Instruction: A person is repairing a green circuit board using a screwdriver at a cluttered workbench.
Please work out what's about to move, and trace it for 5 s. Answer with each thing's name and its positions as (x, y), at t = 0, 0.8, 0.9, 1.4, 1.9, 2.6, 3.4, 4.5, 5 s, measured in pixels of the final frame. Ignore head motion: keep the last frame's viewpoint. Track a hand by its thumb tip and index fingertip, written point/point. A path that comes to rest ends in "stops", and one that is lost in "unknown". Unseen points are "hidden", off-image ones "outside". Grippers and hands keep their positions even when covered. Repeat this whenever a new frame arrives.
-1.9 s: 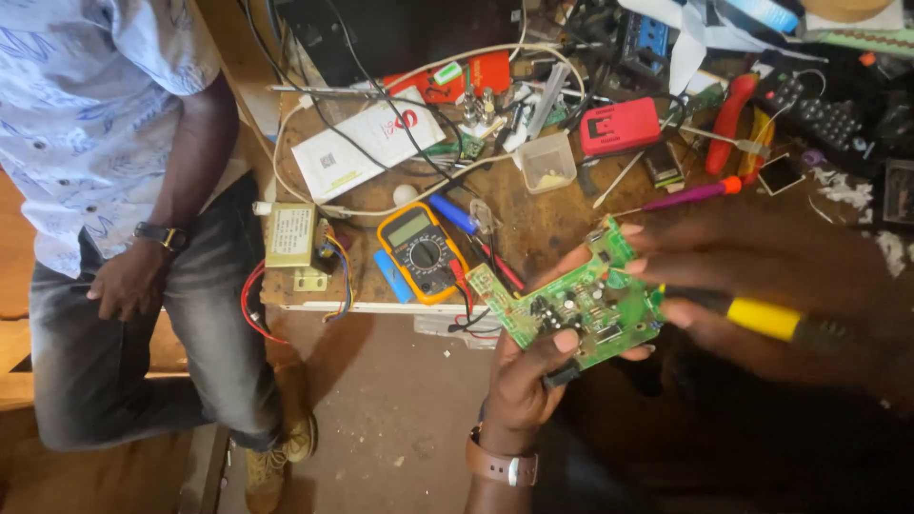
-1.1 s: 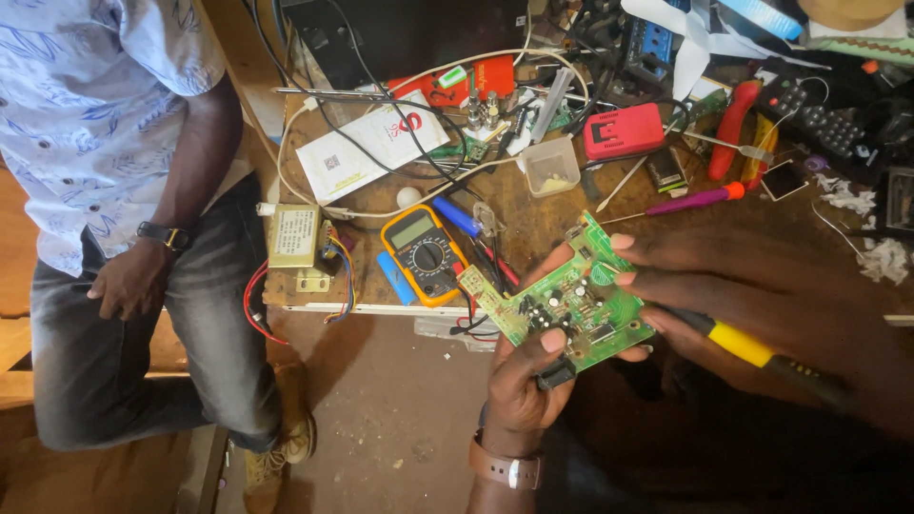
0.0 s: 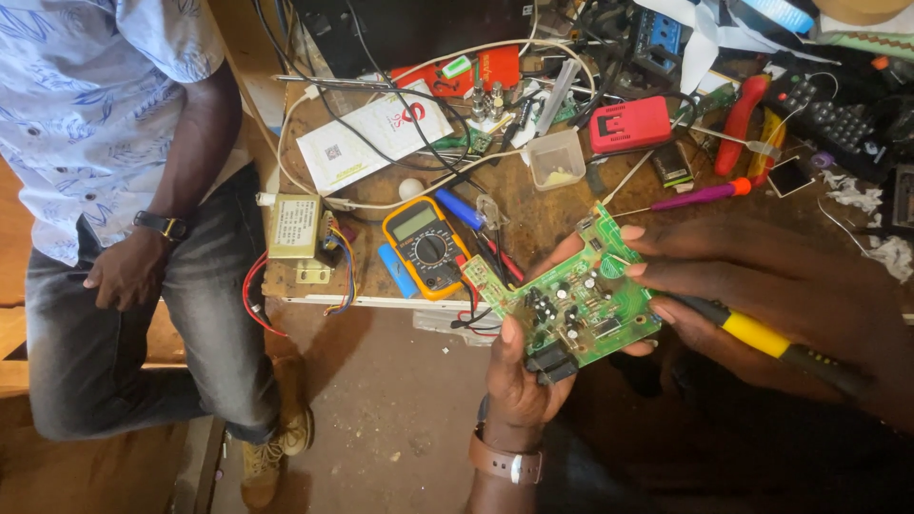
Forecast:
green circuit board: (577, 303) (577, 302) (577, 302) (571, 304) (566, 309) (576, 310) (601, 320) (606, 332) (600, 335)
yellow and black screwdriver: (737, 324) (736, 323) (737, 324) (728, 342) (734, 349) (756, 330) (833, 269) (822, 258) (823, 249)
left hand: (510, 324)/(580, 241) (519, 321)/(576, 243) (527, 320)/(578, 244) (543, 323)/(569, 247) (546, 328)/(568, 256) (544, 325)/(572, 253) (585, 349)/(605, 273) (583, 357)/(613, 284) (577, 363)/(613, 290)
right hand: (670, 319)/(634, 275) (667, 316)/(634, 273) (662, 313)/(634, 270) (651, 320)/(628, 284) (653, 327)/(629, 290) (664, 325)/(640, 286) (721, 281)/(712, 251) (715, 289)/(695, 265) (713, 284)/(697, 272)

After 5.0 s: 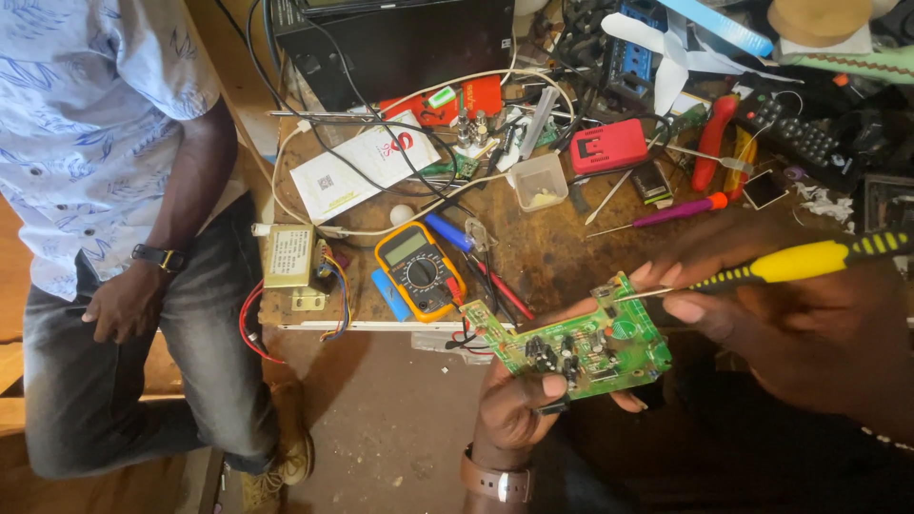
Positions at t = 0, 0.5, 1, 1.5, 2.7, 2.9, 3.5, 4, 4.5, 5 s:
green circuit board: (583, 353) (586, 358) (591, 356) (585, 353) (593, 356) (592, 356) (594, 355) (595, 357) (598, 361) (600, 364)
yellow and black screwdriver: (774, 267) (763, 249) (762, 240) (770, 248) (790, 259) (795, 257) (793, 264) (786, 263) stops
left hand: (561, 381)/(594, 308) (561, 388)/(597, 305) (571, 384)/(607, 307) (566, 379)/(600, 306) (574, 387)/(611, 311) (573, 387)/(610, 312) (568, 388)/(613, 308) (566, 385)/(615, 310) (572, 386)/(624, 310) (577, 387)/(635, 315)
right hand: (677, 303)/(665, 291) (671, 291)/(667, 283) (684, 293)/(660, 279) (719, 257)/(654, 258) (720, 275)/(685, 280) (719, 271)/(693, 279) (701, 283)/(646, 267) (706, 275)/(673, 300) (703, 279)/(676, 309) (703, 279)/(673, 320)

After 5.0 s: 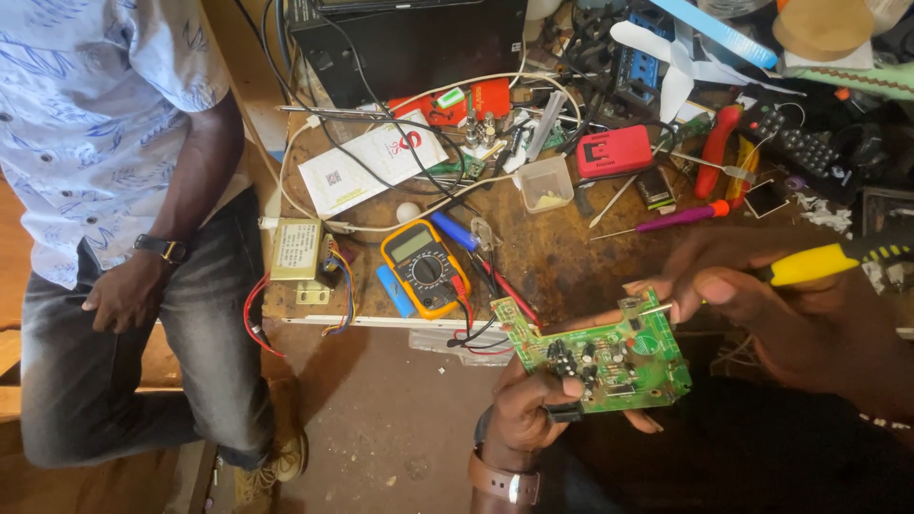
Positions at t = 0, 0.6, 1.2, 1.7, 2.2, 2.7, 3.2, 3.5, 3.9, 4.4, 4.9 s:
green circuit board: (603, 363) (586, 353) (564, 332) (561, 329) (561, 326) (559, 316) stops
yellow and black screwdriver: (788, 270) (776, 293) (716, 342) (710, 350) (717, 345) (705, 329) (697, 329) (699, 327) (700, 337) (690, 333) (693, 335)
left hand: (580, 384)/(637, 316) (563, 377)/(605, 300) (544, 354)/(571, 279) (547, 354)/(564, 282) (546, 350)/(562, 277) (557, 346)/(557, 266) (493, 328)/(563, 261) (480, 312)/(561, 258) (475, 313)/(558, 258) stops
right hand: (709, 279)/(678, 320) (693, 298)/(653, 312) (646, 331)/(602, 302) (642, 340)/(603, 310) (650, 334)/(617, 315) (647, 333)/(599, 305) (637, 317)/(591, 277) (638, 323)/(595, 281) (642, 329)/(604, 294) (635, 330)/(602, 296) (635, 332)/(601, 298)

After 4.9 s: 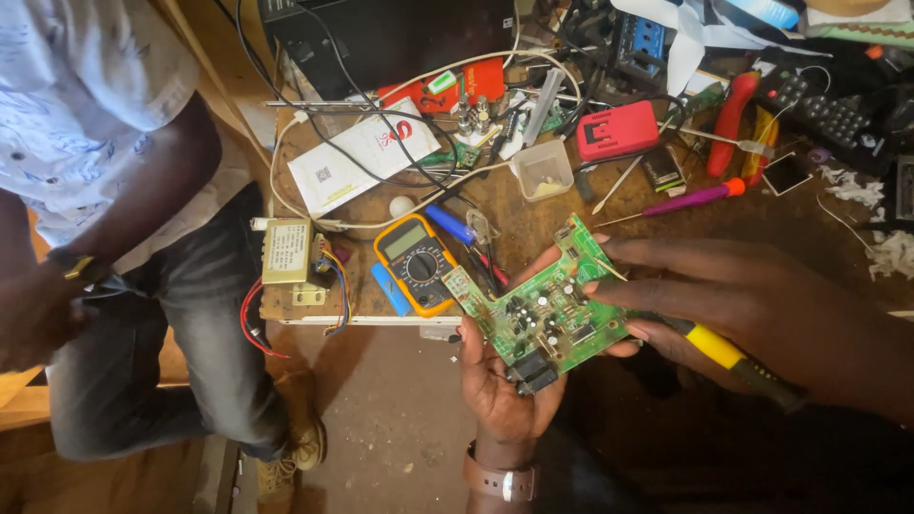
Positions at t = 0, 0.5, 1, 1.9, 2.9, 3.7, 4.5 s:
green circuit board: (550, 313) (550, 313) (549, 315) (548, 315) (546, 315) (548, 314) (597, 311)
yellow and black screwdriver: (701, 337) (701, 338) (703, 341) (699, 337) (694, 337) (698, 339) (781, 341)
left hand: (463, 317)/(553, 255) (452, 318)/(557, 254) (453, 317)/(562, 251) (455, 316)/(559, 251) (461, 314)/(561, 248) (457, 315)/(561, 250) (484, 307)/(580, 310)
right hand: (638, 333)/(600, 298) (638, 335)/(600, 299) (641, 335)/(600, 297) (639, 335)/(600, 295) (635, 333)/(597, 295) (638, 337)/(598, 295) (710, 304)/(665, 300)

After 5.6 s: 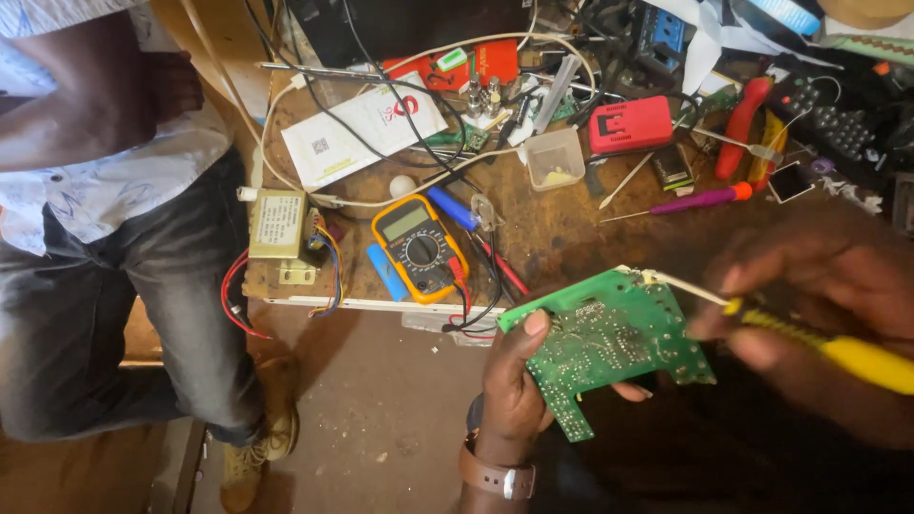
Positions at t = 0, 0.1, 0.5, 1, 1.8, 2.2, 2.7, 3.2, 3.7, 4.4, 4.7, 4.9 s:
yellow and black screwdriver: (835, 348) (805, 336) (773, 310) (756, 317) (764, 315) (749, 322) (830, 283) (687, 304) (690, 307) (694, 296) (793, 277) (707, 316)
left hand: (544, 316)/(615, 287) (545, 310)/(612, 292) (551, 312)/(615, 289) (555, 312)/(617, 282) (554, 315)/(621, 282) (552, 315)/(621, 285) (557, 320)/(617, 288) (590, 331)/(625, 299) (576, 325)/(592, 293) (536, 329)/(562, 309) (532, 325)/(564, 284) (534, 333)/(543, 310)
right hand: (725, 338)/(726, 285) (715, 339)/(704, 300) (730, 330)/(685, 284) (683, 338)/(661, 299) (685, 330)/(671, 294) (671, 340)/(651, 305) (785, 290)/(703, 250) (623, 334)/(607, 286) (651, 310)/(603, 296) (652, 302)/(608, 275) (721, 264)/(683, 207) (647, 366)/(648, 260)

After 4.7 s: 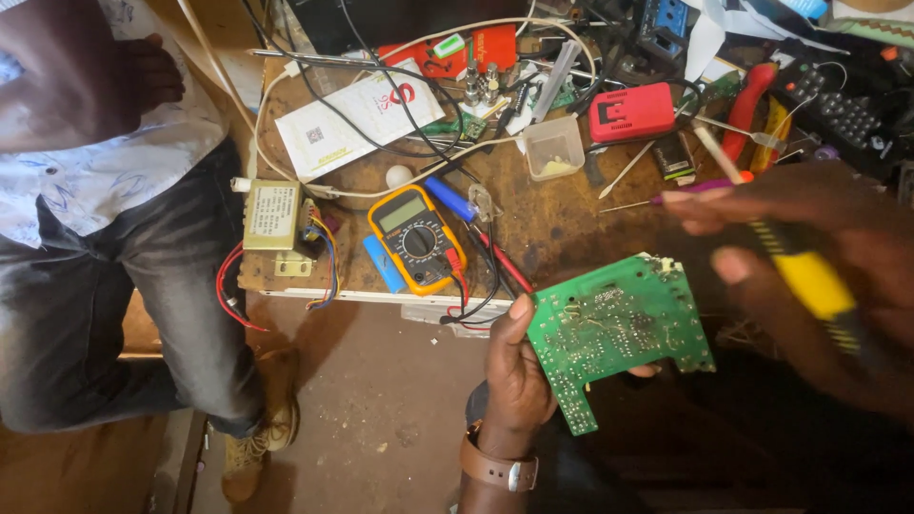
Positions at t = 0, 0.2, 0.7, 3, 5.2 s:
green circuit board: (614, 328) (611, 328) (591, 338) (597, 322) (539, 303)
yellow and black screwdriver: (800, 268) (711, 309) (608, 327) outside hidden
left hand: (532, 318)/(564, 276) (534, 326)/(543, 303) (537, 312)/(569, 284) (522, 335)/(518, 301) (438, 307)/(483, 259)
right hand: (726, 256)/(687, 197) (648, 360)/(650, 252) (569, 377)/(559, 287) (913, 400)/(722, 269) unknown

